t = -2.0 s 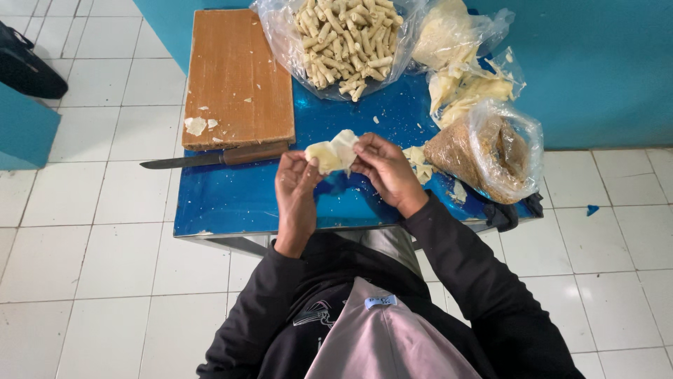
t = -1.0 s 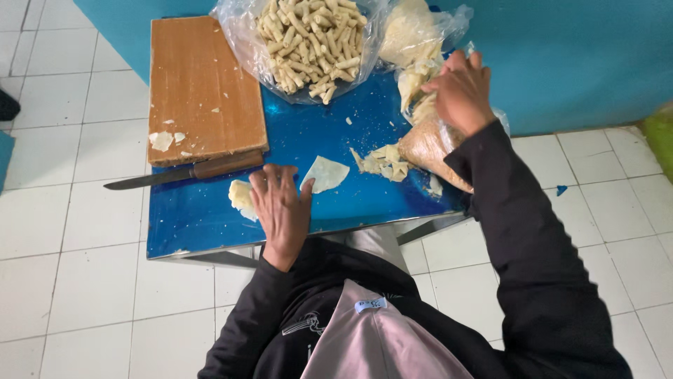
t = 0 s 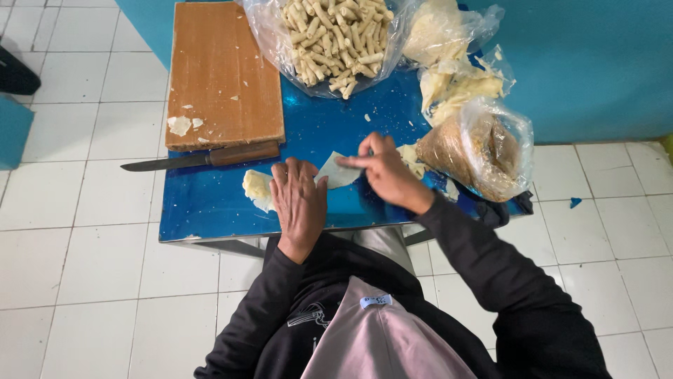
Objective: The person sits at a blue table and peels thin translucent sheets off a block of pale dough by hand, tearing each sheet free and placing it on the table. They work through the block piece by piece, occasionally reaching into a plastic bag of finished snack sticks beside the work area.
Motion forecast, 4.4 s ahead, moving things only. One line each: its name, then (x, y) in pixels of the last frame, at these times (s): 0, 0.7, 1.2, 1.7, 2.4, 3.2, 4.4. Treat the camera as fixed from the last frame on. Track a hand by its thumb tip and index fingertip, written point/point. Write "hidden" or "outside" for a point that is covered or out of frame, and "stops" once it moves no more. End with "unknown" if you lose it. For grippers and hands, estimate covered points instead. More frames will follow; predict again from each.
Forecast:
left hand: (326, 182)/(315, 173) (322, 181)/(309, 174) (319, 175)/(314, 174) (323, 179)/(313, 167) (337, 190)/(327, 165) (330, 177)/(330, 162) (334, 169)/(337, 167)
right hand: (372, 168)/(336, 162) (391, 148)/(373, 131) (502, 164)/(498, 168) (496, 155)/(498, 154) (363, 180)/(339, 171) (386, 193)/(362, 175) (346, 178)/(347, 172)

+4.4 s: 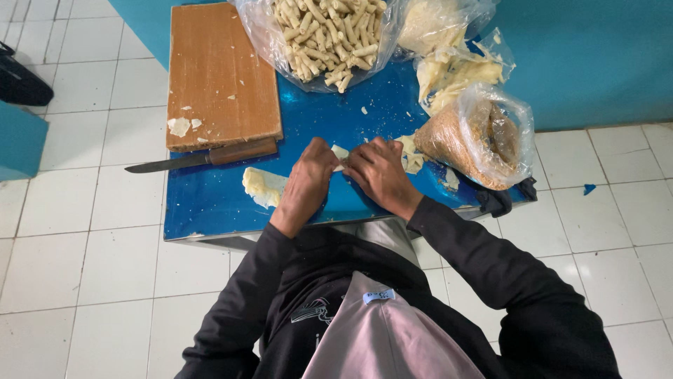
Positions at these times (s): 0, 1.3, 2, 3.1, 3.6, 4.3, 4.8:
thin translucent pastry sheet: (340, 158) (337, 157) (330, 148) hidden hidden hidden hidden
pale yellow folded dough piece: (264, 187) (264, 187) (264, 187) (277, 182) (303, 155) (316, 162) (318, 162)
left hand: (334, 163)/(337, 161) (335, 166)/(331, 158) (324, 159)/(320, 145) (271, 174)/(253, 160) (296, 158)/(296, 155) (322, 167)/(309, 158) (310, 159)/(316, 161)
right hand: (346, 171)/(347, 166) (343, 163)/(344, 152) (350, 157)/(336, 146) (344, 43)/(340, 36) (303, 164)/(308, 144) (327, 155)/(324, 156) (327, 160)/(324, 156)

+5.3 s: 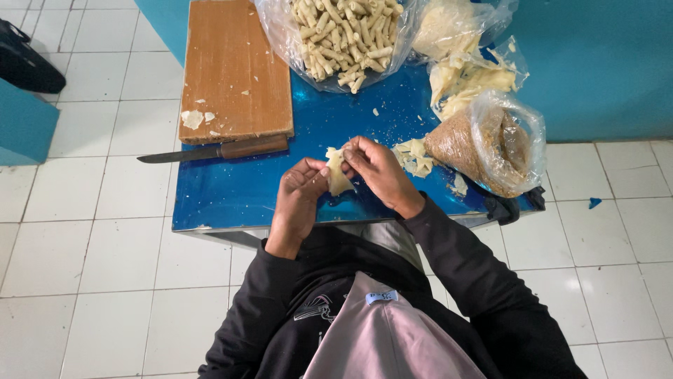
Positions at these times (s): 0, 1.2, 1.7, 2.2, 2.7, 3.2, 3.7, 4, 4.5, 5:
pale yellow folded dough piece: (338, 172) (342, 170) (352, 175) (356, 168) (366, 167) (350, 172) (334, 175) (328, 177) (335, 168) (332, 167)
left hand: (326, 170)/(327, 170) (332, 161)/(328, 146) (342, 164)/(340, 167) (326, 158)/(330, 160) (290, 158)/(295, 153) (344, 174)/(339, 172) (325, 180)/(319, 170) (320, 184)/(308, 172) (328, 198)/(325, 174) (336, 201)/(331, 170)
right hand: (345, 150)/(342, 157) (347, 167)/(349, 167) (358, 166)/(359, 170) (374, 157)/(367, 158) (378, 153)/(368, 149) (347, 175)/(348, 157) (340, 182)/(336, 154) (335, 180)/(335, 151) (430, 125)/(407, 115) (455, 98)/(458, 96)

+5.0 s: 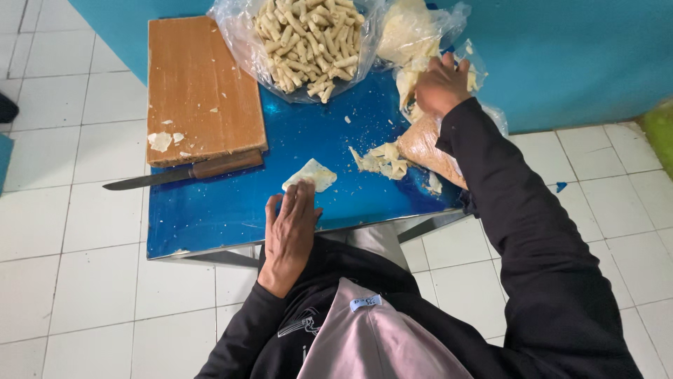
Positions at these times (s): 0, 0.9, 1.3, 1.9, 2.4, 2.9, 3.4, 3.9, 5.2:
left hand: (318, 210)/(310, 180) (329, 211)/(316, 179) (330, 208)/(317, 181) (325, 211)/(315, 182) (322, 213)/(312, 178) (317, 208)/(307, 181) (296, 192)/(279, 184) (295, 190)/(288, 176) (317, 200)/(311, 178)
right hand: (424, 99)/(427, 97) (347, 164)/(320, 153) (347, 166)/(325, 150) (432, 137)/(411, 129) (488, 159)/(470, 161) (507, 127)/(487, 126) (333, 171)/(310, 174) (347, 167)/(314, 176) (341, 181)/(333, 166)

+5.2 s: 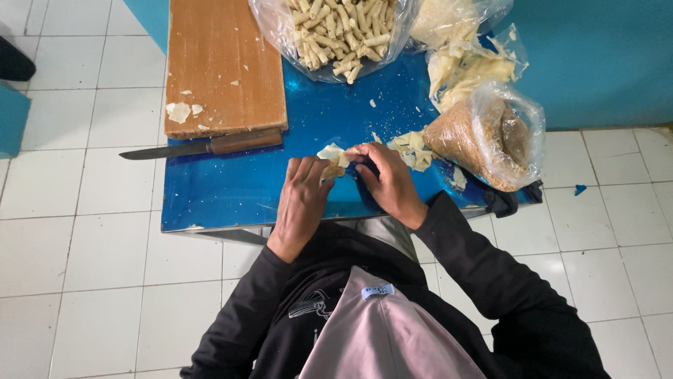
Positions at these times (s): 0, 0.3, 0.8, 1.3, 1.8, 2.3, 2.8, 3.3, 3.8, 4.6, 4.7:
left hand: (332, 186)/(329, 163) (332, 192)/(331, 167) (328, 195)/(323, 159) (328, 182)/(327, 166) (323, 176)/(325, 167) (323, 179)/(325, 167) (324, 187)/(325, 175) (322, 176)/(324, 172) stops
right hand: (358, 168)/(352, 152) (356, 171)/(345, 152) (345, 182)/(336, 162) (337, 170)/(336, 161) (338, 166)/(341, 157) (395, 159)/(391, 148) (354, 172)/(358, 167) (345, 187)/(341, 172) (336, 170)/(339, 164) (332, 177)/(335, 164) (331, 180)/(332, 168)

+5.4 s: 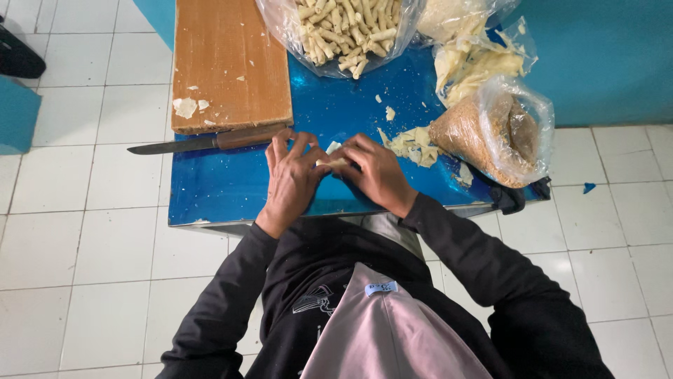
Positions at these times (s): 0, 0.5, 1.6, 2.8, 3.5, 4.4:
pale yellow folded dough piece: (332, 159) (329, 158) (337, 162) (343, 123) (324, 157) (334, 161)
left hand: (328, 170)/(327, 161) (329, 167)/(330, 151) (335, 173)/(333, 153) (299, 163)/(294, 138) (326, 164)/(322, 149) (327, 159)/(331, 154)
right hand: (336, 167)/(336, 158) (338, 162)/(333, 149) (345, 163)/(347, 155) (350, 129)/(350, 122) (345, 156)/(335, 146) (340, 173)/(345, 156)

